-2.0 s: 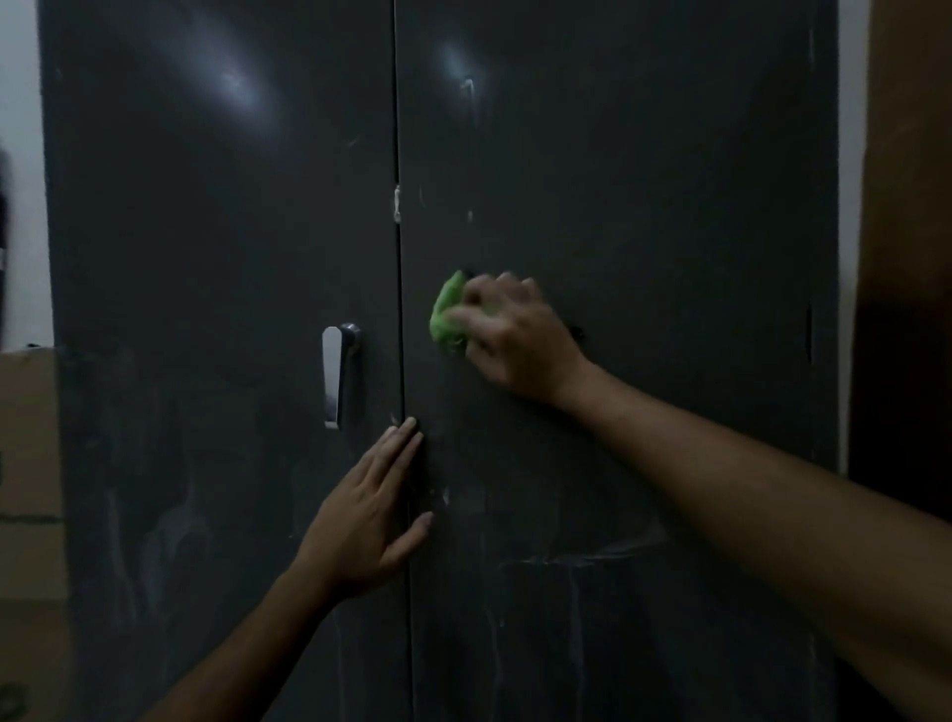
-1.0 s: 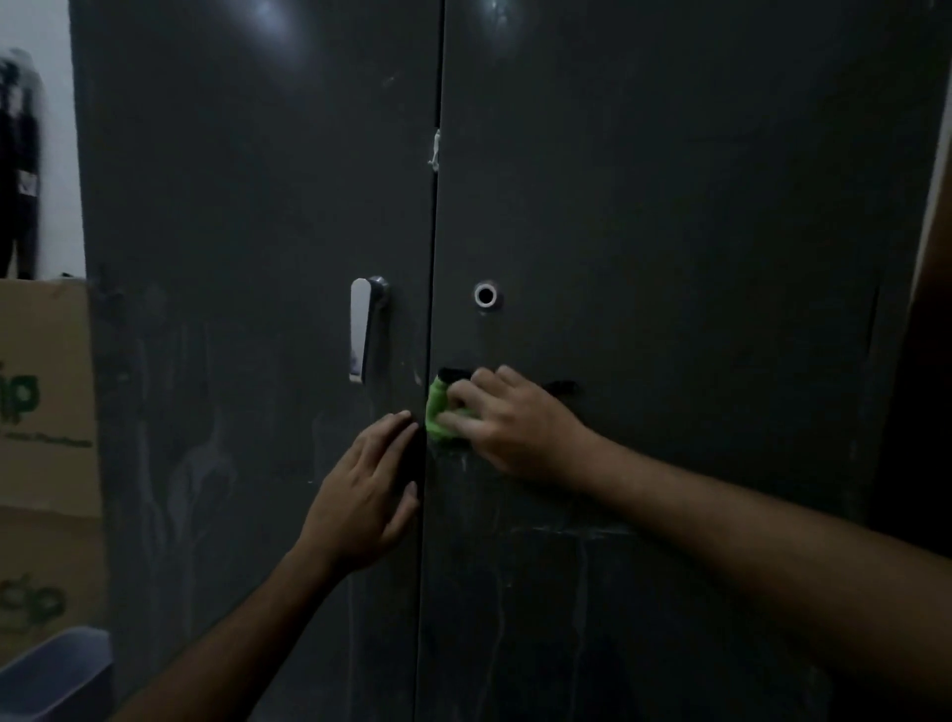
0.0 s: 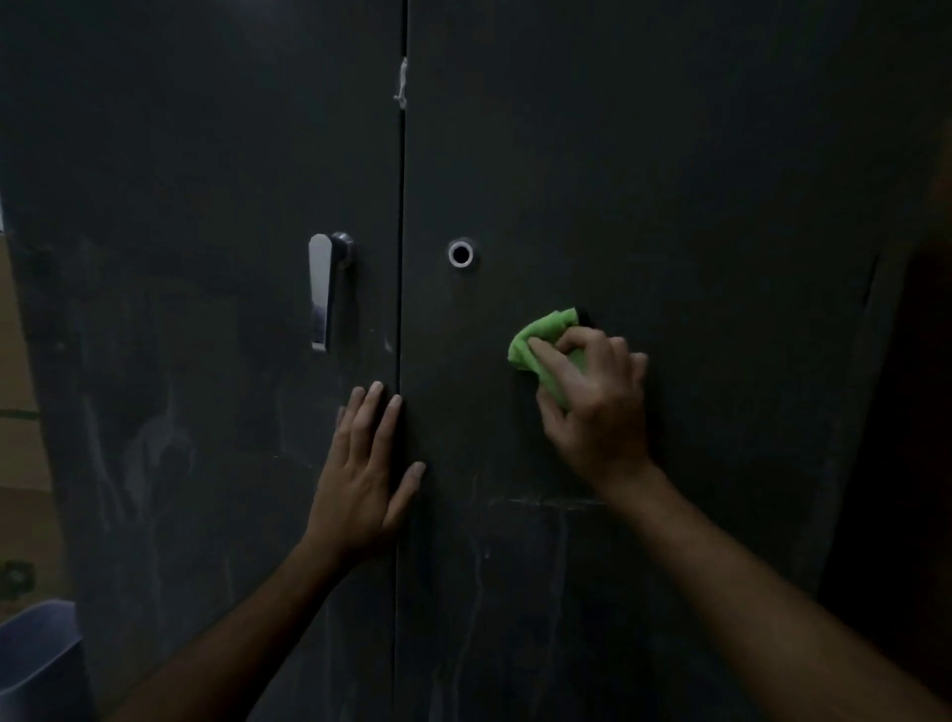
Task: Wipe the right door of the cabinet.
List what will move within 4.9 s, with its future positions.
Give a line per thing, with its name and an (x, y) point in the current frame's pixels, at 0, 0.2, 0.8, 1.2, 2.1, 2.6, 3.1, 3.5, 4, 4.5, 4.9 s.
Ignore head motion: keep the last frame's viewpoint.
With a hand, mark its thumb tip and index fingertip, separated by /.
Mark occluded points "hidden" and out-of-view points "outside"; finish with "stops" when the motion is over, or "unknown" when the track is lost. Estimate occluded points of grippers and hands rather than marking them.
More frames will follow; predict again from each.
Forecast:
green and black rag: (547, 347) (506, 473) (713, 415) (778, 457) (841, 481) (815, 485) (773, 513) (767, 594) (780, 589) (652, 548) (607, 523)
left hand: (419, 459)/(392, 396) (415, 459)/(390, 397) (434, 463)/(406, 399) (437, 466)/(405, 402) (437, 465)/(403, 402) (434, 471)/(401, 405) (434, 472)/(399, 407) (443, 475)/(404, 414) (450, 494)/(409, 440) (441, 531)/(415, 471) (435, 527)/(415, 468)
right hand: (547, 384)/(544, 334) (525, 504)/(498, 471) (695, 440)/(701, 402) (764, 477)/(767, 445) (808, 494)/(857, 475) (786, 502)/(844, 469) (754, 518)/(806, 507) (745, 602)/(799, 590) (758, 594)/(813, 574) (630, 584)/(649, 539) (579, 554)/(599, 506)

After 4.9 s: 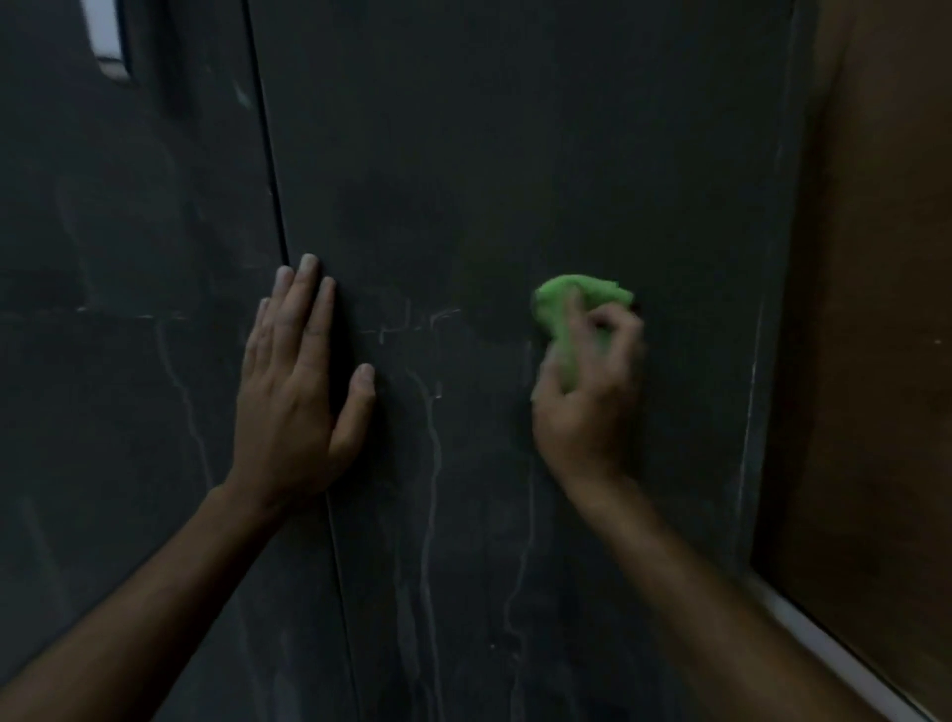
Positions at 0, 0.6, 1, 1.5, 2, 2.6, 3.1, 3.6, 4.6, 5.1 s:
green and black rag: (576, 308) (405, 450) (362, 392) (350, 432) (427, 474) (498, 420) (596, 441) (706, 344) (620, 326) (683, 431)
left hand: (363, 359)/(319, 277) (308, 371)/(294, 293) (282, 362)/(269, 287) (280, 373)/(261, 288) (318, 393)/(308, 310) (368, 459)/(371, 391) (431, 494)/(421, 419) (444, 489)/(438, 415) (445, 486)/(434, 413) (445, 512)/(439, 435)
right hand: (550, 358)/(563, 294) (418, 490)/(388, 442) (384, 434)/(346, 384) (367, 463)/(338, 435) (433, 499)/(405, 471) (493, 465)/(486, 406) (581, 479)/(592, 426) (687, 365)/(722, 325) (599, 363)/(617, 306) (661, 445)/(696, 413)

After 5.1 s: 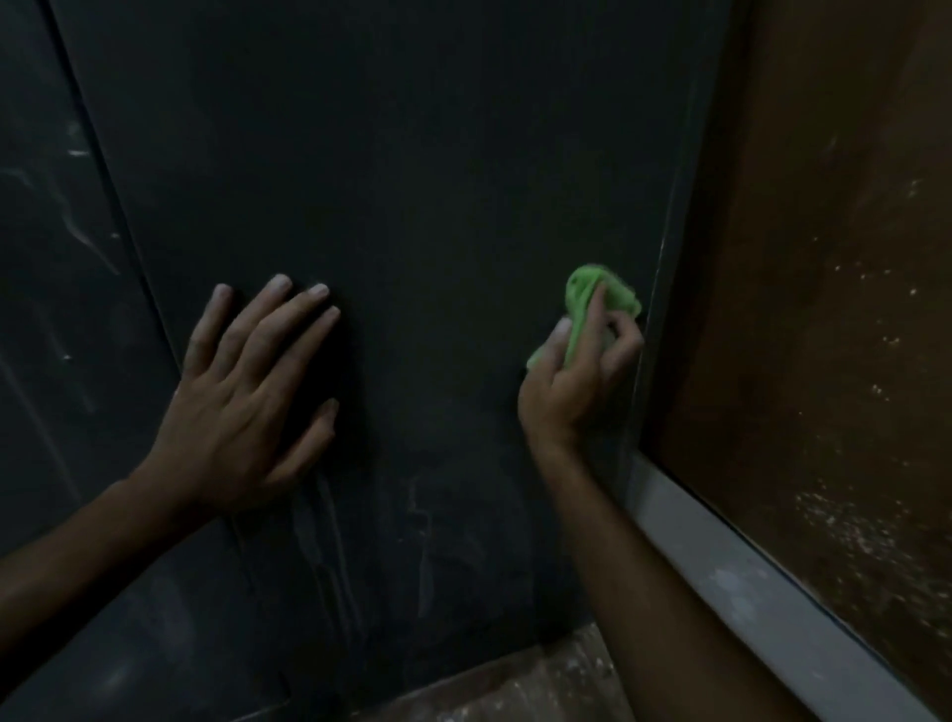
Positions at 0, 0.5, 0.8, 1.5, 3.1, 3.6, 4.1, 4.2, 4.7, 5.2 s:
green and black rag: (591, 305) (597, 398) (602, 402) (608, 529) hidden hidden (527, 597) (525, 596) (561, 565) (572, 459)
left hand: (333, 388)/(321, 303) (354, 455)/(373, 385) (356, 450)/(376, 381) (356, 463)/(377, 399) (353, 468)/(377, 402) (354, 466)/(377, 404) (356, 466)/(380, 404) (356, 467)/(380, 406) (352, 472)/(379, 410) (344, 478)/(373, 413)
right hand: (569, 320)/(605, 287) (582, 407)/(612, 384) (593, 409)/(630, 392) (587, 531)/(620, 523) unknown

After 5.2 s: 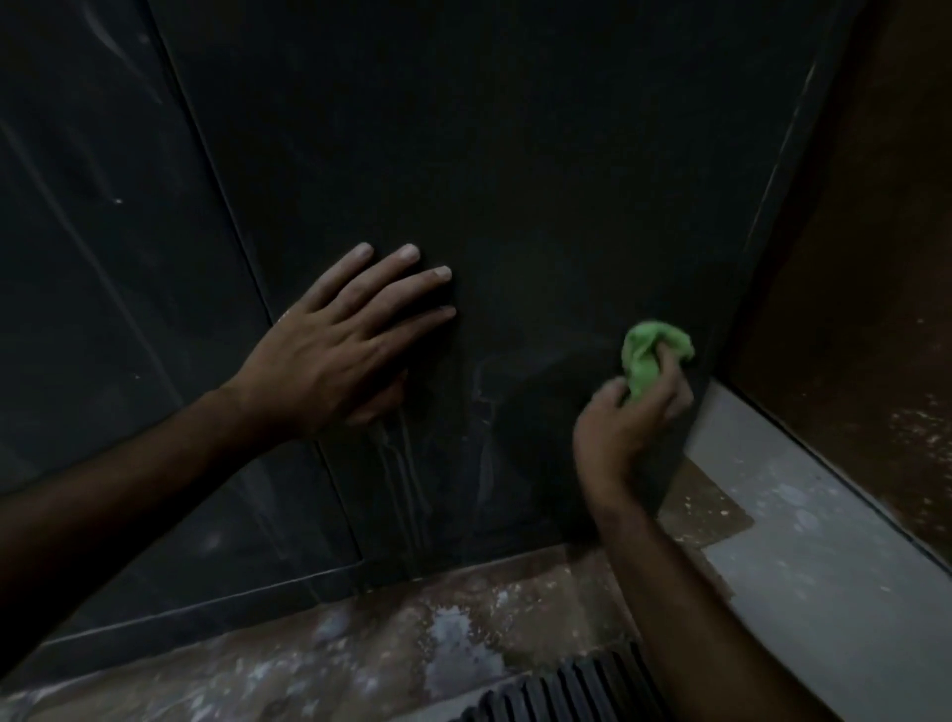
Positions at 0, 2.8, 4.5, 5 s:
green and black rag: (652, 354) hidden (644, 407) (414, 440)
left hand: (410, 357)/(440, 288) (416, 352)/(440, 281) (385, 428)/(398, 352) (351, 408)/(303, 296)

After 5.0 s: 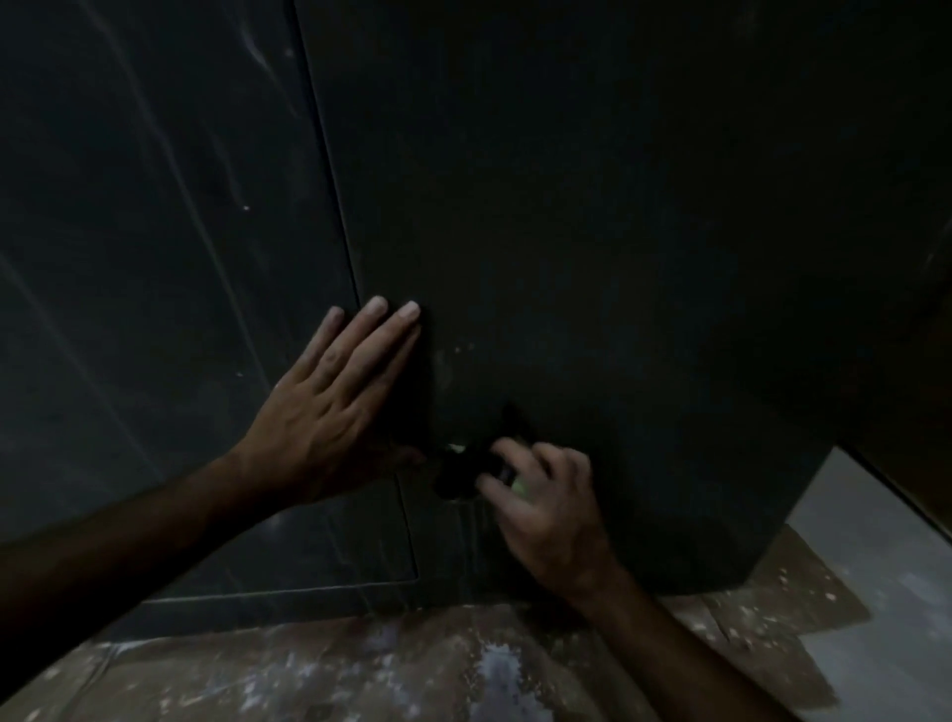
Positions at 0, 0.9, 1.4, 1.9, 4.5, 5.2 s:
green and black rag: (488, 466) (326, 75) (406, 163) (448, 330) hidden hidden
left hand: (432, 427)/(399, 309) (358, 312)/(287, 181) (317, 264)/(293, 168) (362, 313)/(367, 220) (399, 362)/(382, 271) (401, 365)/(389, 271)
right hand: (498, 490)/(479, 469) (358, 159)/(337, 106) (414, 241)/(399, 203) (427, 387)/(414, 363) unknown

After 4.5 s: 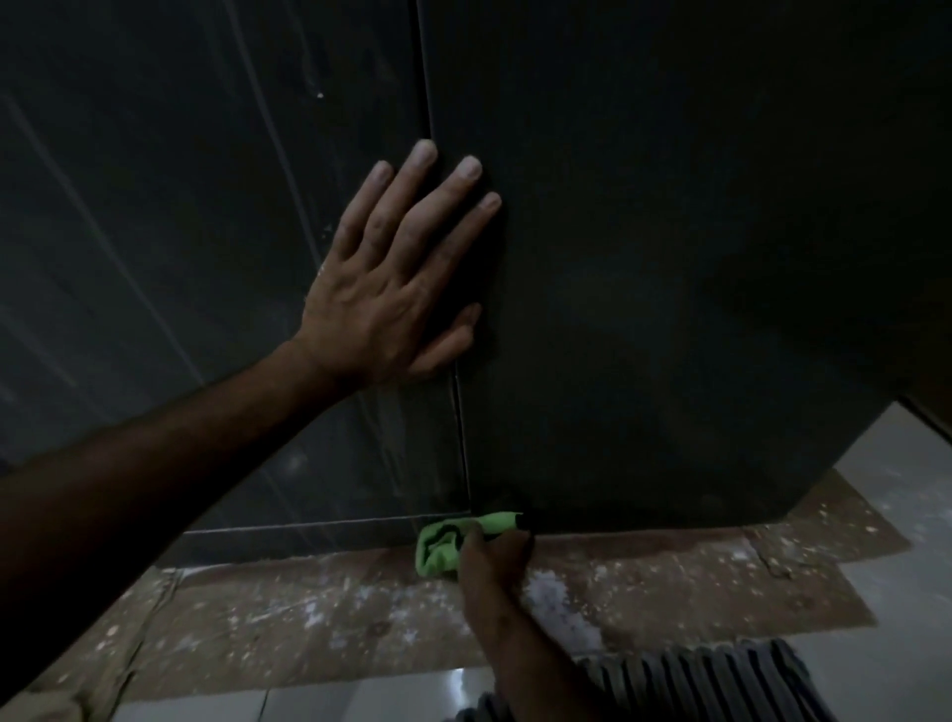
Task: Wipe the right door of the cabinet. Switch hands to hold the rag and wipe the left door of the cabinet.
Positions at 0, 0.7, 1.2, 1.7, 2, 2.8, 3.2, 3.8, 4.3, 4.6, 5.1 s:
green and black rag: hidden hidden (847, 383) (697, 92) (447, 21) hidden hidden outside hidden outside hidden
left hand: (474, 287)/(462, 180) (477, 289)/(473, 179) (483, 290)/(481, 180) (460, 269)/(454, 134) (359, 27)/outside unknown

